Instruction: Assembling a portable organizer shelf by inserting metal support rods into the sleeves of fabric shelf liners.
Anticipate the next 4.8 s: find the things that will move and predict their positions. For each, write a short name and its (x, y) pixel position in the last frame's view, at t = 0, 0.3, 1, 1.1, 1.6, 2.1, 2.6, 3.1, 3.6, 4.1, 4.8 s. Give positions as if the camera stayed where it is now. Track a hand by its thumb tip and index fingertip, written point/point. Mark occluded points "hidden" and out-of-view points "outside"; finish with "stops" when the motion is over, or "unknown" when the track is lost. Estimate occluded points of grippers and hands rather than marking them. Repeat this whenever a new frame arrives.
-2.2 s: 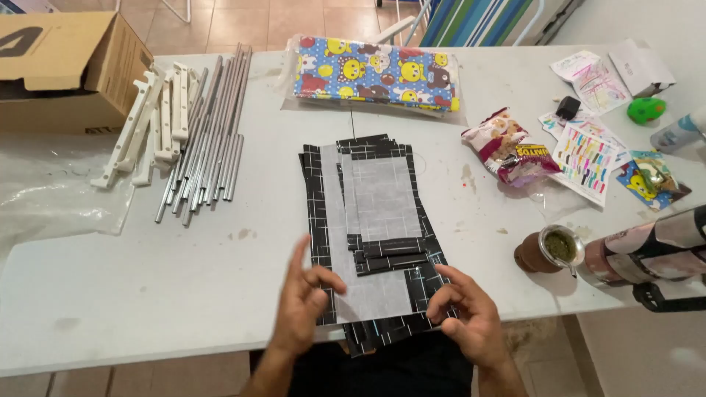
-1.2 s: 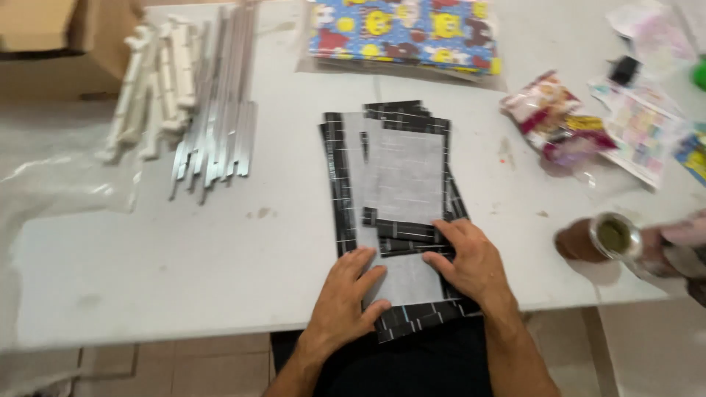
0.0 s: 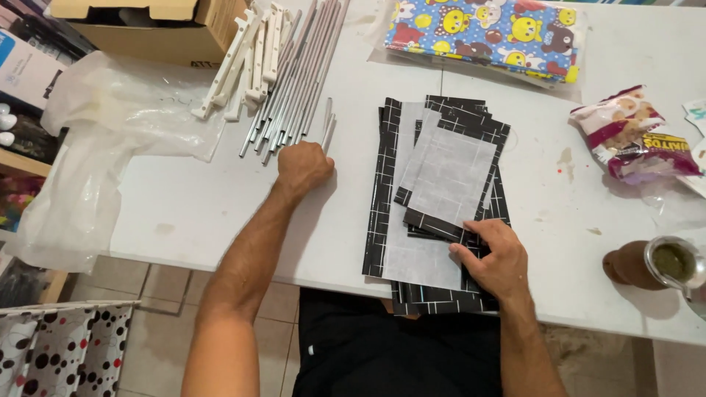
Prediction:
small black and gray fabric liner: (452, 176) (452, 170) (450, 165) (451, 166) (456, 166) (453, 167) (458, 170) (465, 175) (440, 175) (430, 193) (438, 206)
short silver metal rod: (327, 132) (436, 205) (501, 245) (499, 246) (492, 244) (487, 245) (489, 234) (467, 230) (454, 225) (408, 243) (414, 251)
short silver metal rod: (330, 141) (440, 204) (500, 241) (497, 242) (490, 226) (483, 233) (481, 223) (455, 212) (483, 206) (490, 206) (523, 154)
left hand: (323, 159)/(314, 166) (410, 238)/(409, 245) (447, 229)/(445, 224) (446, 227)/(443, 223) (443, 220)/(437, 218) (445, 226)/(438, 224) (442, 224)/(438, 219) (449, 232)/(450, 226) (450, 227)/(446, 226) (444, 222)/(436, 214) (458, 157)/(473, 151)
right hand: (450, 243)/(465, 224) (467, 252)/(479, 218) (500, 263)/(507, 258) (498, 264)/(500, 255) (490, 255)/(487, 246) (488, 258)/(490, 251) (489, 243)/(492, 239) (470, 237)/(478, 238) (482, 234)/(490, 240) (486, 226)/(477, 232) (538, 173)/(527, 163)

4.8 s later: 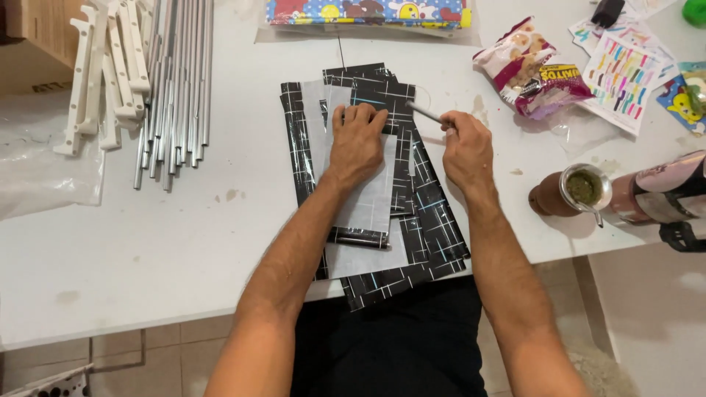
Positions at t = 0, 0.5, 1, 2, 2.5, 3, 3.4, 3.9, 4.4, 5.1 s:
short silver metal rod: (432, 116) (432, 134) (433, 138) (428, 134) (428, 134) (425, 132) (426, 134) (427, 133) (432, 135) (434, 131)
left hand: (374, 130)/(387, 120) (376, 130)/(392, 130) (376, 135)/(392, 131) (376, 143)/(391, 125) (379, 142)/(391, 125) (385, 139)/(391, 123) (387, 138)/(390, 123) (387, 132)/(388, 127) (391, 130)/(392, 128) (395, 125)/(389, 124)
right hand: (453, 130)/(440, 121) (451, 143)/(444, 135) (449, 144)/(441, 137) (441, 140)/(435, 134) (440, 140)/(435, 134) (443, 135)/(432, 133) (445, 133)/(437, 134) (444, 135)/(449, 136) (452, 136)/(451, 134) (447, 129)/(457, 127)

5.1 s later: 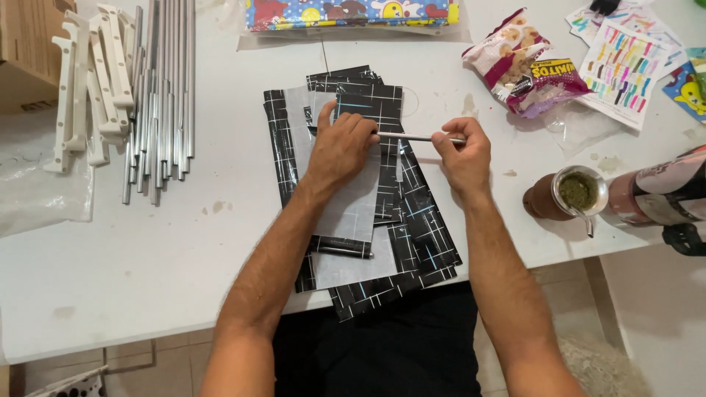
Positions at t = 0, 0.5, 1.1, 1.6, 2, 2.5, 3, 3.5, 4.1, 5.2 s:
small black and gray fabric liner: (352, 198) (364, 211) (349, 197) (322, 225) (309, 229) (280, 243) (203, 269) (69, 287) stops
short silver metal rod: (336, 249) (338, 258) (324, 254) (292, 264) (317, 280) (295, 286) (178, 301) (104, 296) (13, 290) (13, 290)
short silver metal rod: (419, 138) (366, 141) (372, 134) (358, 168) (331, 163) (301, 214) (265, 207) (138, 263) stops
left hand: (379, 133)/(373, 132) (407, 149)/(400, 140) (323, 265)/(313, 238) (293, 265)/(264, 255) (303, 273)/(286, 263) (283, 279)/(280, 268) (131, 289)/(114, 276) (14, 245)/outside (75, 280)/(49, 260) (390, 297)/(362, 195)
right hand: (433, 136)/(443, 133) (399, 158)/(410, 118) (388, 160)/(396, 140) (367, 192)/(368, 190) (338, 183)/(334, 166) (289, 245)/(307, 225) (278, 243)/(270, 240) (161, 336)/(151, 290) (349, 328)/(344, 327) (550, 257)/(512, 162)

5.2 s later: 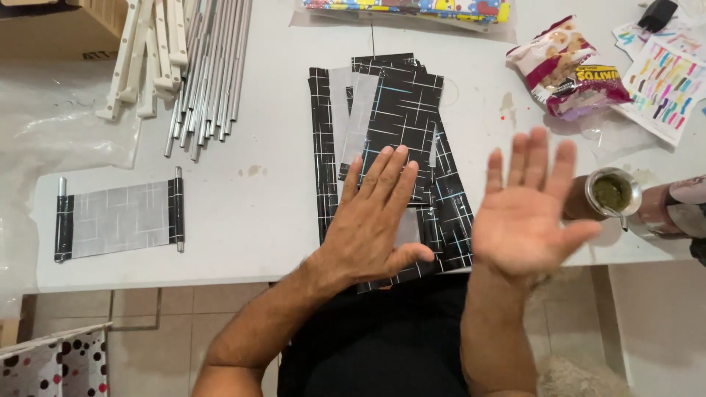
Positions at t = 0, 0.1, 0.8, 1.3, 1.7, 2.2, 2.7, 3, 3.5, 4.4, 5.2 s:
small black and gray fabric liner: (403, 127) (403, 127) (401, 127) (358, 185) (358, 184) (358, 184) (358, 184) (358, 184) (356, 185) (361, 238) (360, 240)
short silver metal rod: hidden hidden hidden hidden hidden hidden (226, 122) (410, 182) (463, 172) (441, 190) (427, 185)
short silver metal rod: hidden hidden hidden hidden hidden hidden (218, 95) (405, 189) (491, 213) (502, 202) (494, 191)
left hand: (431, 260)/(414, 163) (431, 249)/(409, 159) (389, 178)/(397, 178) (283, 162)/(285, 146) (203, 102)/(201, 101) (194, 108)/(193, 110) (218, 99)/(220, 111) (388, 216)/(386, 218) (403, 215)/(426, 215) (396, 181)/(393, 177) (391, 183)/(392, 182)
right hand: (598, 230)/(568, 143) (516, 197)/(474, 148) (433, 256)/(427, 239) (398, 211)/(412, 171) (400, 205)/(412, 177) (398, 206)/(412, 180) (406, 200)/(424, 179) (394, 224)/(385, 194) (480, 200)/(471, 200) (466, 193)/(455, 191) (458, 187)/(448, 187)

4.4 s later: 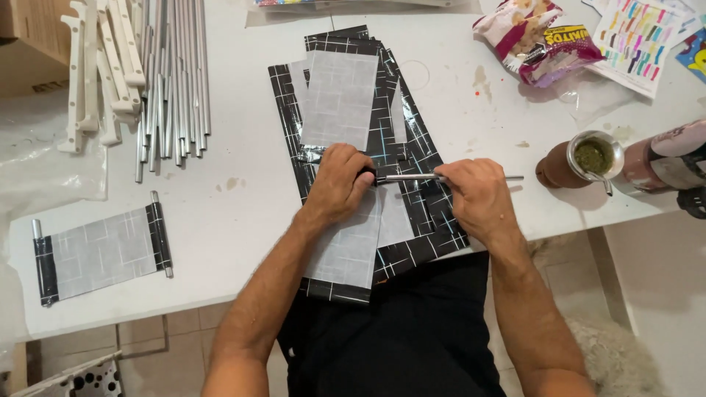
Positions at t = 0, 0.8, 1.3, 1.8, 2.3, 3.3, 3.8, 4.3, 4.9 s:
small black and gray fabric liner: (349, 234) (347, 237) (348, 236) (343, 226) (345, 205) (331, 183) stops
short silver metal rod: (419, 176) (404, 173) (403, 180) (387, 165) (328, 140) (316, 128) stops
short silver metal rod: (483, 179) (476, 168) (484, 188) (441, 166) (409, 157) (392, 249) (386, 243) (370, 245) (348, 239)
left hand: (373, 173)/(371, 169) (369, 176)/(371, 174) (375, 176)/(372, 170) (362, 165)/(362, 161) (368, 141)/(370, 133) (365, 244)/(355, 243) (367, 247)/(357, 244) (365, 248)/(360, 242) (368, 242)/(370, 240)
right hand: (446, 174)/(435, 174) (438, 169)/(428, 171) (436, 181)/(431, 182) (429, 163)/(427, 156) (379, 163)/(397, 139) (389, 259)/(386, 249) (392, 249)/(389, 242) (384, 251)/(390, 248) (393, 228)/(395, 219)

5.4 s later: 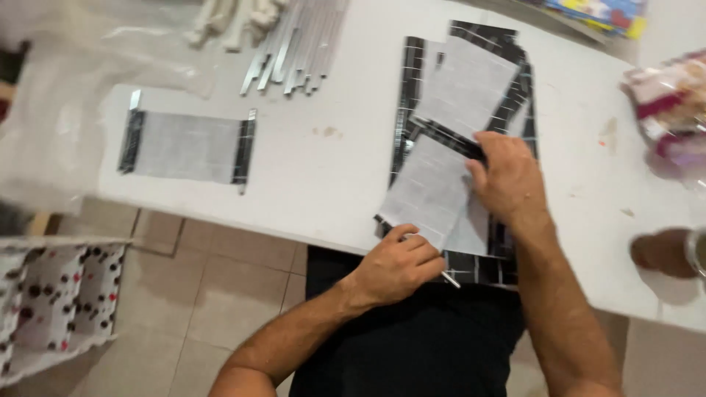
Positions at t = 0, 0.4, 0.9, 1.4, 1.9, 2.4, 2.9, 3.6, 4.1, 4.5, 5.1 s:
small black and gray fabric liner: (430, 187) (362, 161) (199, 127) (189, 120) stops
small black and gray fabric liner: (469, 86) (469, 86) (469, 86) (469, 86) (469, 86) (469, 86) (469, 86) (466, 134) (466, 143) (477, 157) (468, 159)
short silver metal rod: (452, 137) (423, 137) (245, 136) stops
short silver metal rod: (421, 255) (294, 187) (145, 114) (135, 106) stops
pair of short silver metal rods: hidden hidden hidden hidden (315, 52) (350, 43) (573, 242) (511, 230) (495, 225) (487, 231) (492, 226)
left hand: (443, 265)/(440, 264) (304, 205)/(307, 205) (126, 173)/(145, 155) (305, 71)/(300, 71) (311, 61)/(303, 57) (342, 64)/(336, 80) (473, 192)/(477, 193) (441, 188)/(437, 189) (443, 196)/(440, 197) (456, 213)/(454, 210) (468, 219)/(466, 217)
right hand: (466, 160)/(475, 136) (422, 156)/(420, 146) (274, 167)/(283, 138) (481, 213)/(484, 203) (480, 226)/(481, 215) (481, 223)/(482, 212) (573, 237)/(544, 228) (507, 240)/(505, 231) (497, 237)/(494, 227) stops

